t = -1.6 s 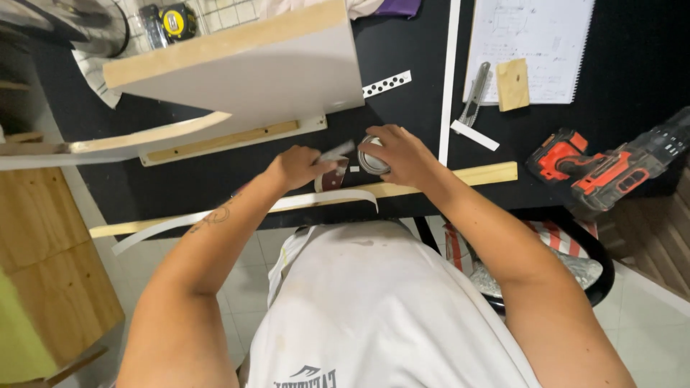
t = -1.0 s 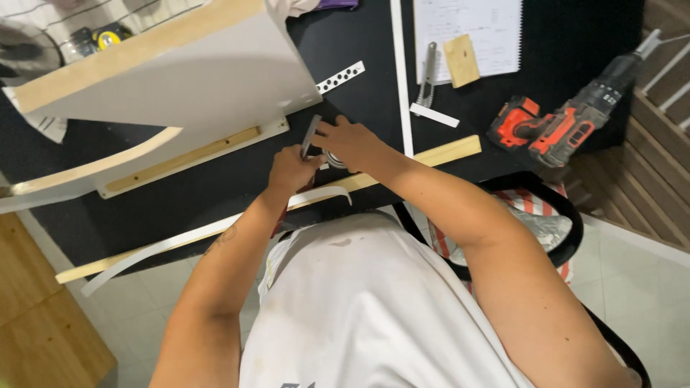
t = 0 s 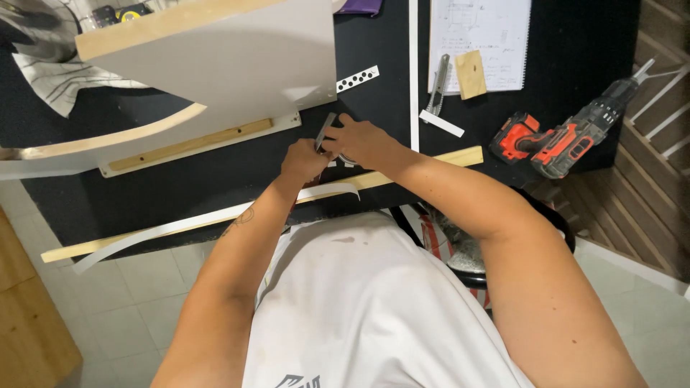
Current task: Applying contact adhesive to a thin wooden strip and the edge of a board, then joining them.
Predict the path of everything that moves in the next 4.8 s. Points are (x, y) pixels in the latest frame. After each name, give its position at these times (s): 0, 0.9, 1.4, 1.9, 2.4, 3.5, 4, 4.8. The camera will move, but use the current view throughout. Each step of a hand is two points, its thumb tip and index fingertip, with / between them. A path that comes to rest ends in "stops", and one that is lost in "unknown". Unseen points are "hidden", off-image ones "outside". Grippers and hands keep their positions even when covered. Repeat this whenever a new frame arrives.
chisel with red and blue handle: (307, 164) (300, 157) (295, 154) (297, 154) (275, 158) (291, 166) stops
round metal can lid: (349, 158) (350, 152) (384, 131) (395, 121) (391, 112) stops
short white edge banding offcut: (442, 124) (442, 124) (442, 124) (442, 124) (442, 124) (436, 120) (438, 130) (368, 192)
long curling white edge banding strip: (221, 212) (221, 212) (221, 212) (221, 212) (208, 210) (187, 210) stops
left hand: (329, 151)/(322, 160) (336, 146)/(321, 145) (339, 145)/(315, 135) (322, 150)/(312, 148) (292, 160)/(290, 147) (287, 160)/(287, 150) (325, 184)/(322, 180) (355, 194)/(355, 185)
right hand: (352, 153)/(329, 145) (349, 174)/(331, 143) (369, 162)/(371, 103) (420, 104)/(393, 106) (422, 113)/(398, 125) (439, 132)/(443, 123) (440, 138)/(452, 121) (384, 193)/(381, 192)

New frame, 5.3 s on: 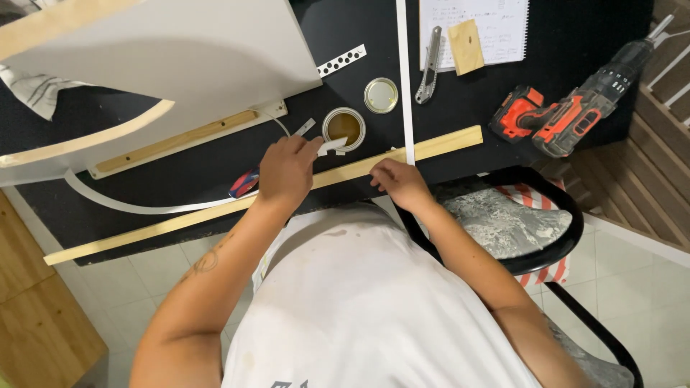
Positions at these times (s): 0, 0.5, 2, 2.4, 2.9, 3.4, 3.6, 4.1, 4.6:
short white edge banding offcut: (330, 145) (341, 135) (308, 139) (304, 143) (294, 148) (300, 145) (310, 143) (320, 142) (320, 141)
long curling white edge banding strip: (172, 210) (172, 210) (165, 209) (166, 211) (158, 212) (178, 214) (195, 208) (201, 205) (204, 205)
left hand: (314, 151)/(323, 143) (328, 135)/(333, 135) (301, 148)/(301, 131) (294, 149)/(295, 134) (288, 157)/(282, 136) (297, 152)/(294, 136) (306, 152)/(305, 140) (307, 140)/(312, 140) (308, 143)/(310, 144)
right hand: (376, 172)/(371, 175) (375, 181)/(375, 177) (281, 155)/(290, 130) (267, 147)/(286, 115) (274, 151)/(275, 144) (306, 173)/(297, 161) (327, 180)/(321, 172) (349, 176)/(346, 169) (356, 176)/(352, 169)

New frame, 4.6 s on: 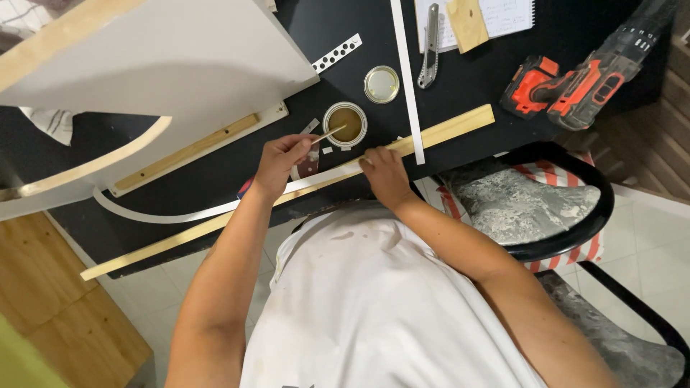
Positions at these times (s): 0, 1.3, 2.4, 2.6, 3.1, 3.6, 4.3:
short white edge banding offcut: (323, 136) (306, 174) (352, 177) (355, 177) (355, 176) (364, 175) (372, 172)
long curling white edge banding strip: (216, 211) (215, 212) (234, 205) (236, 205) (241, 205) (246, 204) (251, 203)
left hand: (311, 140)/(313, 140) (294, 189)/(301, 188) (356, 189)/(352, 188) (358, 190)/(355, 185) (359, 195)/(350, 183) (371, 196)/(361, 181) (381, 191)/(371, 177)
right hand: (365, 167)/(359, 161) (388, 173)/(368, 157) (408, 178)/(388, 156) stops

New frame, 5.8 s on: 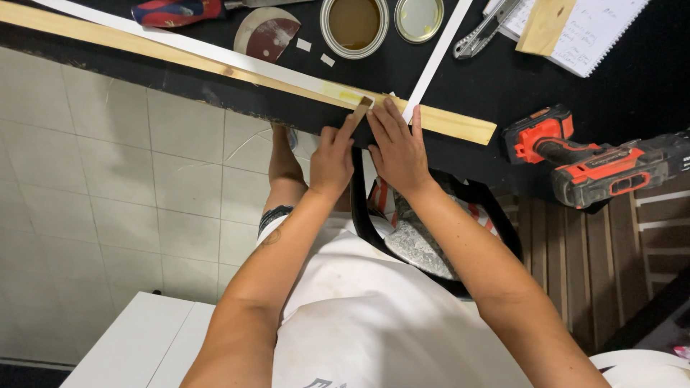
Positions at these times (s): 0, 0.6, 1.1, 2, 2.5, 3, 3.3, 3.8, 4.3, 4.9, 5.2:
short white edge banding offcut: (358, 114) (358, 112) (357, 112) (316, 99) (291, 98) (325, 107) (290, 97) (304, 95) (358, 113) (345, 134) (305, 143)
left hand: (347, 140)/(352, 116) (347, 139)/(352, 112) (346, 141)/(353, 114) (312, 132)/(312, 102) (293, 118)/(295, 91) (316, 137)/(323, 103) (288, 130)/(286, 99) (303, 125)/(299, 100) (348, 139)/(353, 113) (328, 156)/(336, 137) (292, 161)/(300, 142)
right hand: (371, 145)/(369, 111) (371, 143)/(369, 111) (371, 142)/(368, 110) (370, 141)/(368, 109) (371, 140)/(367, 110) (371, 140)/(369, 111) (371, 141)/(368, 110) (371, 140)/(368, 110) (373, 136)/(374, 114) (373, 122)/(389, 92) (382, 92)/(400, 71)

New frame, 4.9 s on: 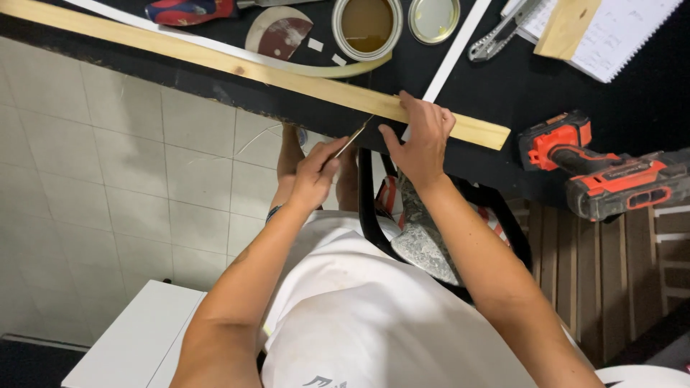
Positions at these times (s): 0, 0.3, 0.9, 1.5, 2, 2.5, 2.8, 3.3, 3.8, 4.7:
short white edge banding offcut: (355, 136) (314, 144) (300, 145) (243, 104) outside outside outside (112, 73) (238, 88) (290, 98)
long curling white edge banding strip: (172, 32) (172, 32) (164, 33) (143, 28) (128, 19) (135, 19) (132, 36) (87, 27) (99, 31) (119, 38)
left hand: (337, 158)/(345, 139) (300, 162)/(309, 143) (288, 164)/(296, 146) (244, 124)/(256, 110) (74, 1)/(30, 16) outside/(25, 2) (23, 10)/(4, 24) (125, 91)/(126, 82) (234, 110)/(228, 88) (286, 119)/(282, 97)
right hand: (383, 124)/(400, 95) (393, 93)/(413, 73) (378, 68)/(387, 54) (379, 69)/(395, 52) (388, 71)/(400, 54) (389, 72)/(403, 54) (363, 110)/(377, 93) (354, 112)/(372, 100) (352, 115)/(369, 106) (359, 114)/(374, 107)

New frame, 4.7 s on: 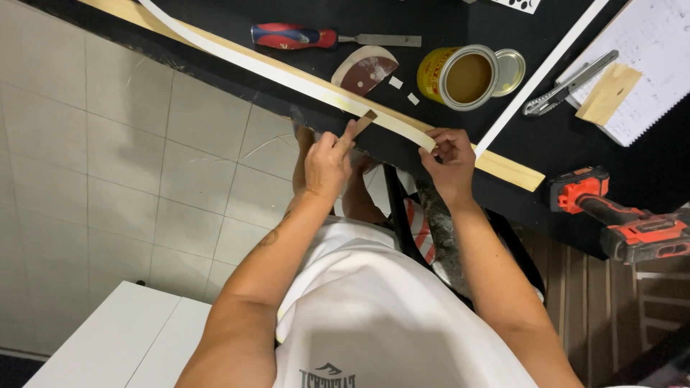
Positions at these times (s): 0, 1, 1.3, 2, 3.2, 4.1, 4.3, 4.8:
short white edge banding offcut: (360, 125) (356, 126) (330, 116) (297, 104) (345, 117) (302, 102) (279, 89) (247, 86)
long curling white edge banding strip: (232, 56) (237, 57) (236, 55) (237, 59) (254, 46) (238, 68) (235, 64) (232, 50)
left hand: (350, 143)/(354, 124) (346, 140)/(350, 141) (322, 133)/(328, 135) (291, 120)/(298, 122) (336, 129)/(339, 132) (292, 120)/(301, 122) (269, 105)/(279, 108) (240, 105)/(249, 110)

